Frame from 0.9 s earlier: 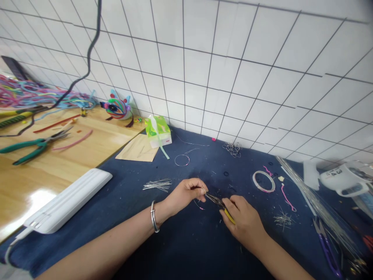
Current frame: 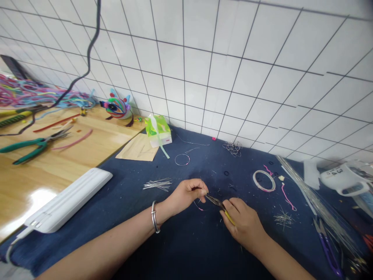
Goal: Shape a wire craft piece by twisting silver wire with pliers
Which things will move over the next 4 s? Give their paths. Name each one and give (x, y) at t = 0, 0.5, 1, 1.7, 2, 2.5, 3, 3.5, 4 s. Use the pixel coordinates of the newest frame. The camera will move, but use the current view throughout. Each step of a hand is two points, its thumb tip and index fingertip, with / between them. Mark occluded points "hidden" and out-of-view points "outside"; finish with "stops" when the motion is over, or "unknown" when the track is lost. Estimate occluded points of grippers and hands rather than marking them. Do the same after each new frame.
right hand: (226, 213)/(222, 204) (226, 213)/(223, 205) (226, 214)/(223, 205) (227, 213)/(226, 201) (226, 211)/(224, 203) (224, 211)/(223, 209) (224, 211)/(221, 213) (225, 211)/(220, 215) (226, 210)/(222, 217)

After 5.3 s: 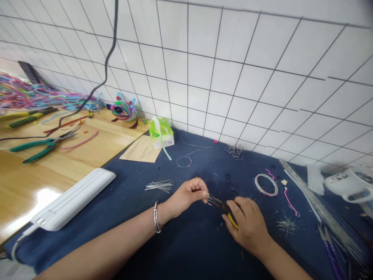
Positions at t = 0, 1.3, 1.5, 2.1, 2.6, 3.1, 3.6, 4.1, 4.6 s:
yellow-handled pliers: (225, 208) (223, 210) (222, 211) (222, 213) (223, 213) (225, 217) (223, 217) (231, 202) (226, 200)
silver wire hoop piece with pink tape: (206, 199) (205, 202) (205, 204) (205, 201) (206, 202) (207, 203) (205, 204) (203, 202) (202, 215)
left hand: (208, 194)/(207, 195) (207, 196)/(205, 196) (207, 198)/(204, 198) (207, 197)/(205, 198) (206, 196)/(206, 198) (207, 199)/(206, 200) (206, 197)/(205, 198) (206, 192)/(205, 192) (210, 207)/(211, 209)
right hand: (229, 218)/(228, 204) (226, 216)/(221, 216) (225, 217)/(220, 219) (226, 216)/(221, 223) (227, 217)/(221, 223) (228, 219)/(221, 226) (227, 219)/(220, 226) (230, 208)/(229, 199) (210, 196)/(209, 188)

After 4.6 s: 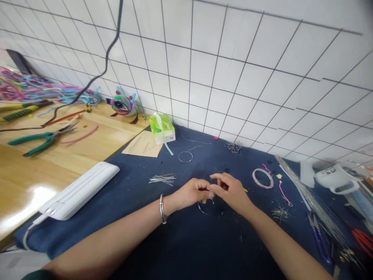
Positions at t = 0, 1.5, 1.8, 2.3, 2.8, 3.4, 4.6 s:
silver wire hoop piece with pink tape: (206, 203) (206, 188) (206, 187) (207, 188) (207, 187) (211, 197) (211, 206)
left hand: (213, 195)/(214, 197) (205, 177)/(204, 177) (204, 177)/(204, 178) (206, 179)/(204, 180) (205, 177)/(204, 178) (212, 188)/(210, 189) (217, 198)/(214, 198)
right hand: (214, 186)/(212, 179) (211, 198)/(214, 192) (208, 200)/(208, 198) (208, 199)/(207, 200) (211, 197)/(208, 197) (218, 191)/(217, 194) (225, 190)/(223, 183)

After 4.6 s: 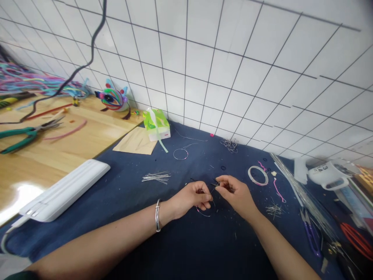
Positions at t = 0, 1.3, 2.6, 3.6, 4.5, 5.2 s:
left hand: (212, 197)/(209, 197) (211, 195)/(211, 193) (211, 195)/(212, 192) (209, 186)/(208, 189) (203, 184)/(208, 185) (207, 191)/(209, 188)
right hand: (220, 188)/(218, 181) (219, 190)/(223, 194) (215, 193)/(214, 199) (213, 194)/(214, 194) (213, 193)/(209, 193) (214, 192)/(210, 195)

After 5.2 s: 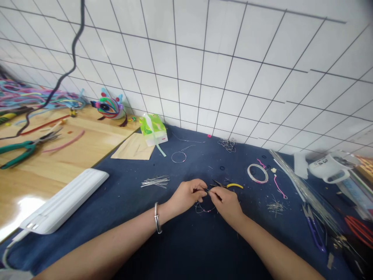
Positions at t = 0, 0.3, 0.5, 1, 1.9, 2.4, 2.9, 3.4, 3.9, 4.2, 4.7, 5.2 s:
yellow-handled pliers: (226, 187) (225, 187) (224, 187) (223, 181) (219, 193) (219, 193) (218, 191) (218, 190) (217, 193) (218, 193) (217, 193) (217, 197)
silver wire hoop piece with pink tape: (206, 201) (205, 195) (203, 190) (201, 190) (201, 197) (200, 199) (199, 197) (199, 195) (196, 194) (196, 197) (195, 198) (194, 202)
left hand: (205, 192)/(207, 189) (203, 186)/(204, 184) (201, 181)/(201, 179) (201, 181)/(202, 178) (201, 186)/(204, 183) (201, 186)/(204, 184) (200, 180)/(203, 181) (200, 181)/(202, 182) (198, 180)/(200, 183) (198, 181)/(200, 184) (199, 182)/(201, 184) (199, 186)/(200, 189)
right hand: (213, 193)/(209, 196) (218, 194)/(221, 179) (226, 193)/(224, 180) (225, 183)/(224, 188) (222, 190)/(221, 202) (221, 191)/(220, 202) (220, 192)/(219, 198) (221, 191)/(220, 197) (220, 191)/(218, 203) (219, 192)/(218, 203) (219, 192)/(217, 203) (220, 195)/(219, 208)

